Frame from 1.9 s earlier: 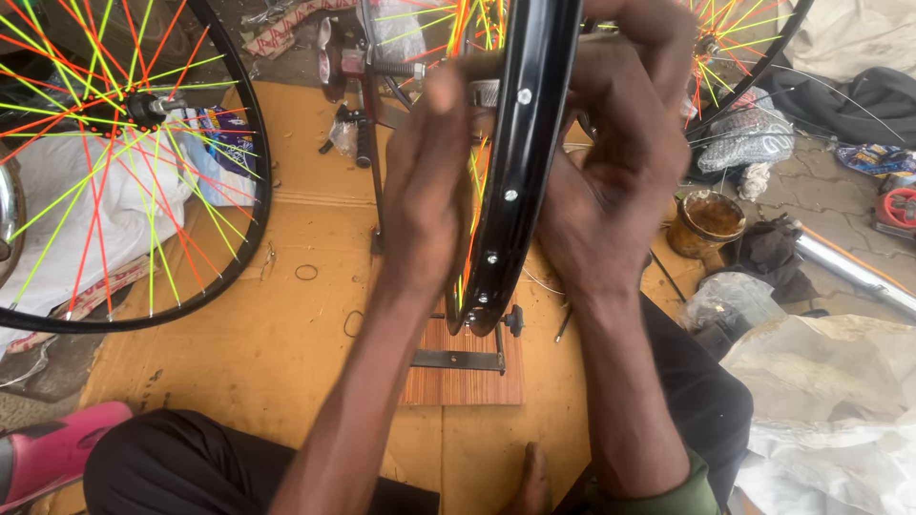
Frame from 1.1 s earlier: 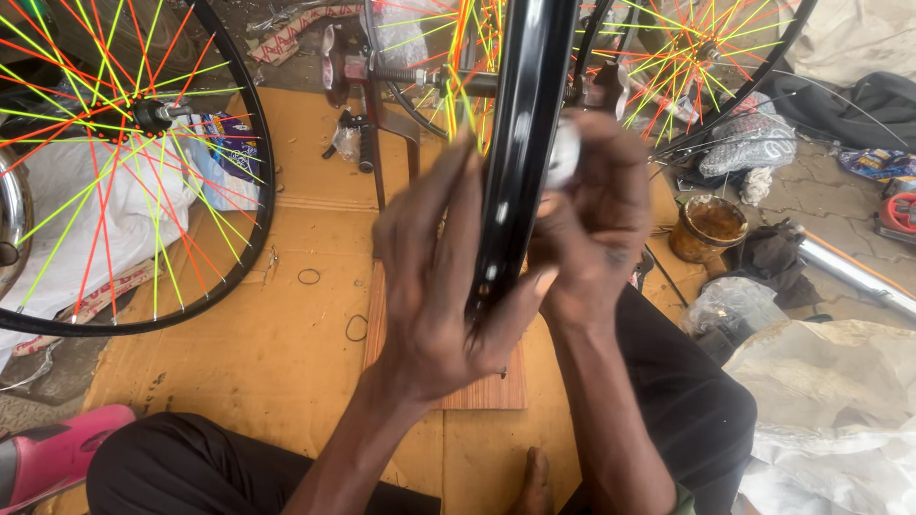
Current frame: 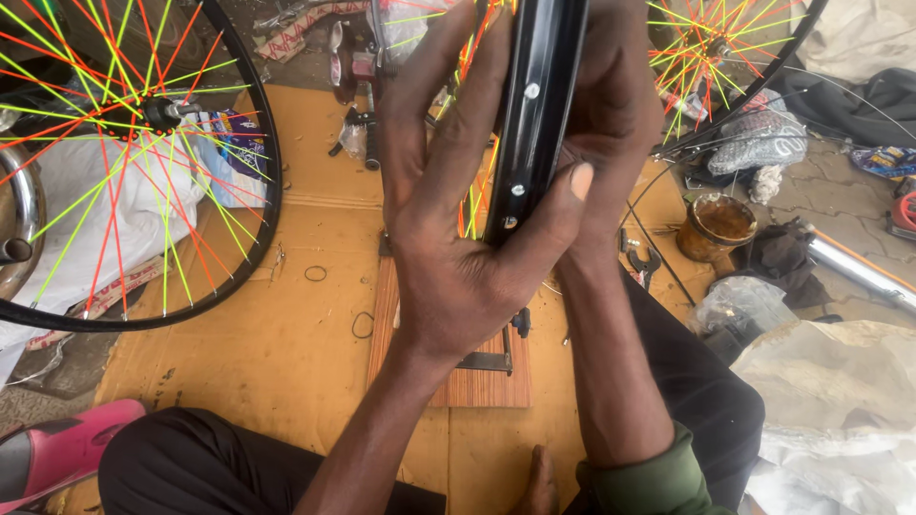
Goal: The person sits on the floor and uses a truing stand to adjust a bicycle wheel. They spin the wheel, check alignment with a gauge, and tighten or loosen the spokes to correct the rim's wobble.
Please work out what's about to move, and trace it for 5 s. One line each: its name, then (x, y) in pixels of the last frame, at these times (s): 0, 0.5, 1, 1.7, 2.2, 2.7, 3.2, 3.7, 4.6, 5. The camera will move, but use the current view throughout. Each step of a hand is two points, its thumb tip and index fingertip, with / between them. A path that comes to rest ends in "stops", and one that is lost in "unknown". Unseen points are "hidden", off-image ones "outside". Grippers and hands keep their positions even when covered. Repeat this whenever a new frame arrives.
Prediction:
black bicycle wheel with neon spokes: (518, 129) (512, 196) (478, 205) (483, 211) (486, 210) (505, 216) (488, 214) (489, 216) (498, 231) (504, 236)
round silver spoke wrench: hidden (577, 267) (522, 357) (519, 358) (518, 359) (521, 362) (519, 363) (522, 364) (518, 371) (515, 372)
left hand: (570, 170)/(494, 54) (557, 282)/(503, 187) (387, 263)/(414, 252) (425, 304)/(435, 276) (442, 320)/(445, 291) (410, 224)/(444, 171) (377, 262)/(423, 264) (472, 347)/(452, 308) (441, 244)/(435, 181) (430, 282)/(457, 288)
right hand: (525, 111)/(555, 108) (545, 290)/(568, 264) (496, 375)/(515, 366) (496, 375)/(514, 363) (497, 375)/(512, 363) (496, 373)/(515, 366) (498, 372)/(517, 368) (495, 373)/(520, 373) stops

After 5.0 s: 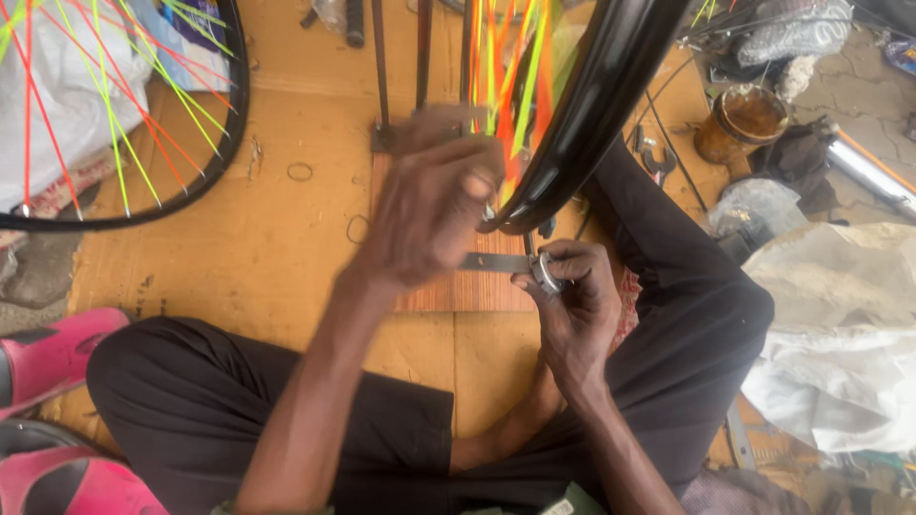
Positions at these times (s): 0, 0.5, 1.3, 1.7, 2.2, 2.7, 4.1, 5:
black bicycle wheel with neon spokes: (558, 103) (557, 109) (558, 96) (559, 89) (569, 85) (569, 91) (533, 94) (558, 75)
round silver spoke wrench: (547, 273) (547, 275) (548, 276) (549, 276) (595, 255) (615, 238) (551, 283) (549, 280)
left hand: (469, 160)/(487, 176) (401, 186)/(424, 166) (350, 191)/(416, 231) (335, 195)/(400, 201) (541, 142)/(491, 9) (683, 1)/(640, 8) (569, 192)/(520, 124) (610, 148)/(591, 113)
right hand: (517, 278)/(546, 274) (517, 279)/(547, 279) (515, 280)/(544, 280) (516, 283)/(543, 281) (582, 242)/(572, 248) (601, 226)/(587, 230) (521, 284)/(544, 288) (520, 283)/(540, 285)

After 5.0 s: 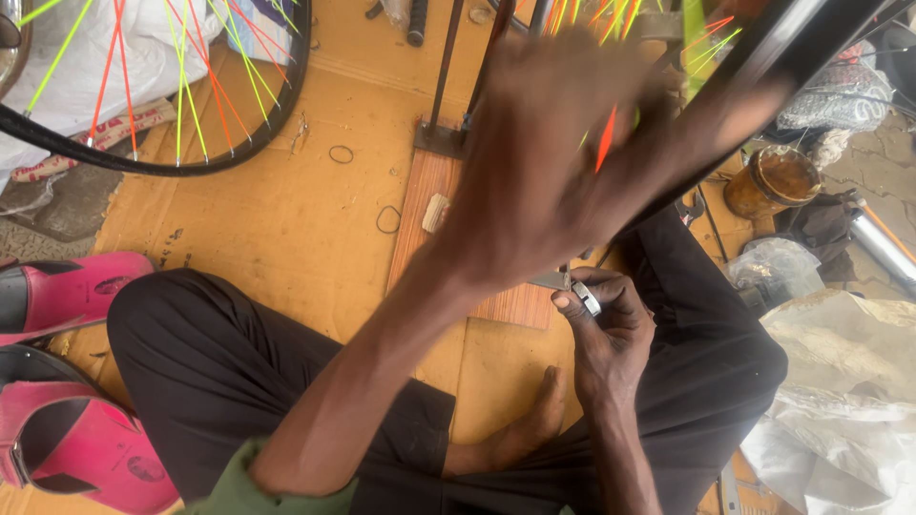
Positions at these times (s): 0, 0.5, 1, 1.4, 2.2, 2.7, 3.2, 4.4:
black bicycle wheel with neon spokes: (680, 93) (706, 83) (709, 80) (679, 79) (650, 52) (710, 5) outside outside
round silver spoke wrench: (585, 298) (587, 295) (644, 260) (663, 218) (731, 109) hidden hidden hidden
left hand: (727, 168)/(696, 135) (736, 133)/(678, 133) (681, 164)/(643, 166) (620, 217)/(589, 167) (582, 243)/(569, 213) (608, 213)/(609, 187) (652, 181)/(656, 168) (668, 183)/(671, 128)
right hand: (556, 296)/(575, 301) (559, 294)/(578, 300) (648, 264)/(626, 261) (639, 244)/(669, 215) (683, 146)/(766, 60) outside outside outside

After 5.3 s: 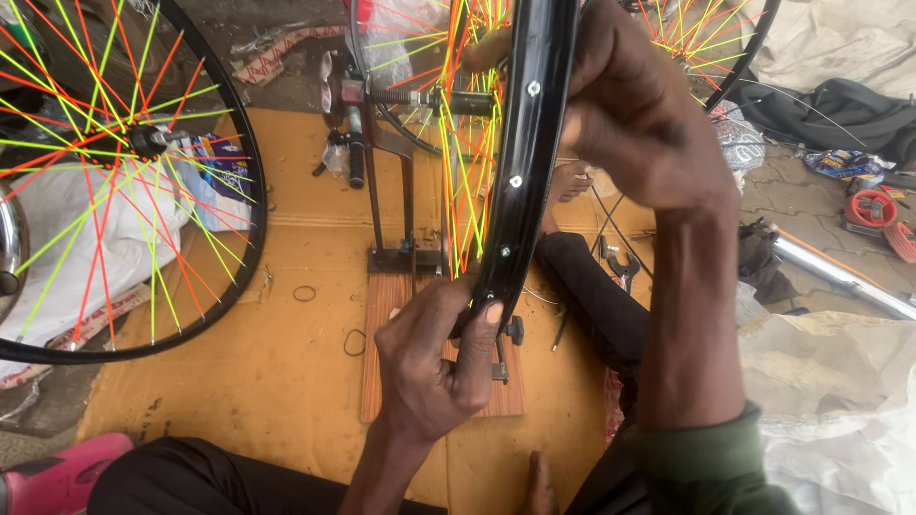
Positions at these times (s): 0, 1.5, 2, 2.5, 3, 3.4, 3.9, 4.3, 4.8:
left hand: (491, 301)/(487, 279) (493, 295)/(487, 280) (500, 280)/(493, 270) (498, 283)/(497, 267) (497, 281)/(494, 275) (499, 281)/(501, 275) (517, 264)/(472, 216) (499, 280)/(499, 269) (498, 280)/(498, 273)
right hand: (541, 131)/(581, 107) (480, 66)/(570, 85) (490, 123)/(561, 111) (551, 86)/(508, 54) (504, 65)/(567, 104) (526, 92)/(528, 69) (529, 112)/(549, 66) (549, 65)/(519, 31) (507, 88)/(558, 85)

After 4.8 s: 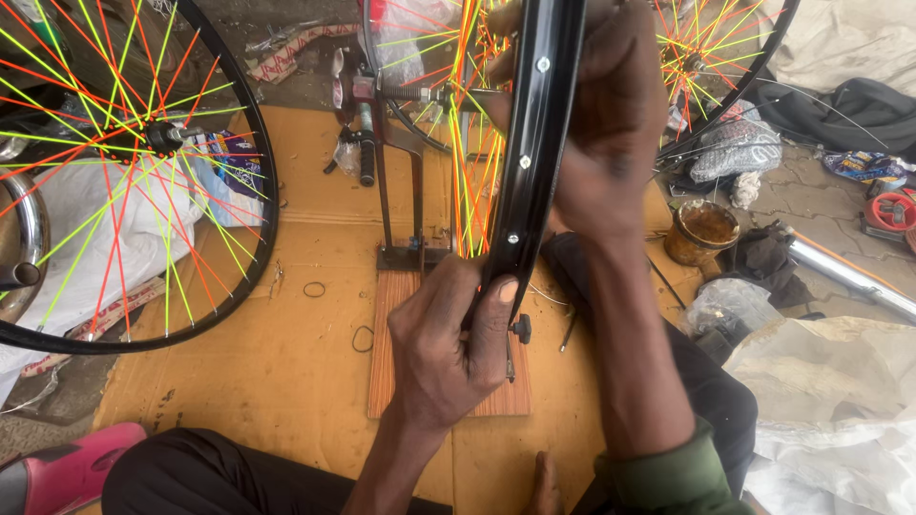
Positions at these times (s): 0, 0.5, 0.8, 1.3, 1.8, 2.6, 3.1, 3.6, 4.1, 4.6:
left hand: (506, 278)/(506, 271) (509, 263)/(487, 222) (508, 272)/(502, 277) (508, 271)/(495, 292) (524, 244)/(480, 205) (509, 269)/(495, 288) (515, 262)/(472, 214) (507, 277)/(492, 297) (509, 272)/(487, 302) (516, 263)/(507, 236)
right hand: (517, 85)/(569, 82) (530, 109)/(529, 63) (585, 66)/(528, 46) (489, 79)/(541, 55) (546, 99)/(573, 56) (502, 44)/(579, 88) (540, 121)/(560, 79) (508, 109)/(535, 81) (511, 120)/(553, 111) (572, 94)/(544, 52)

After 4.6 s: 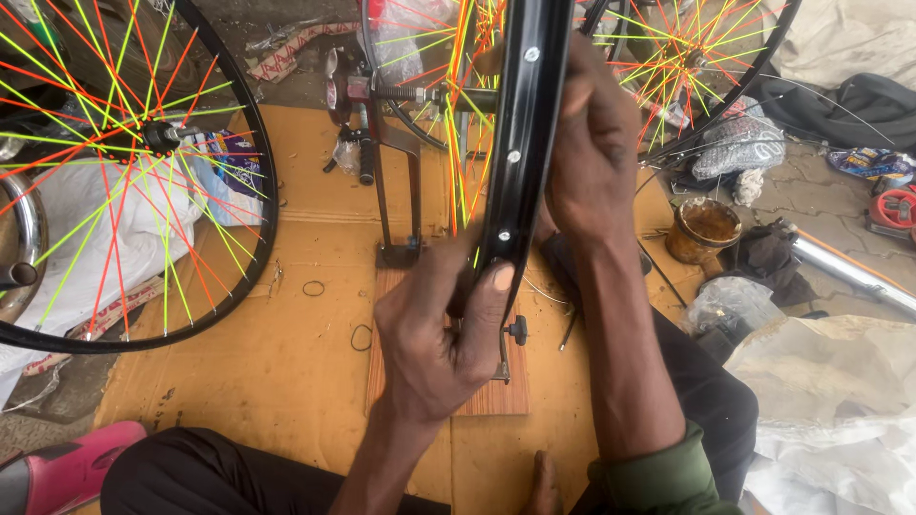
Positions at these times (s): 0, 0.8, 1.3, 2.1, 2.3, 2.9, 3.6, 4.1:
black bicycle wheel with neon spokes: (508, 146) (504, 145) (505, 151) (500, 152) (499, 167) (492, 188) (475, 206) hidden
round silver spoke wrench: hidden hidden hidden hidden hidden hidden (613, 162) (507, 367)
left hand: (504, 262)/(496, 235) (501, 265)/(483, 293) (506, 260)/(496, 237) (506, 247)/(483, 251) (507, 249)/(479, 225) (501, 259)/(498, 258) (495, 257)/(465, 212) unknown
right hand: (561, 91)/(533, 48) (496, 76)/(541, 74) (541, 129)/(518, 125) (467, 101)/(544, 120) (510, 132)/(547, 126) (503, 154)/(524, 119) (581, 190)/(586, 177) (485, 386)/(505, 376)

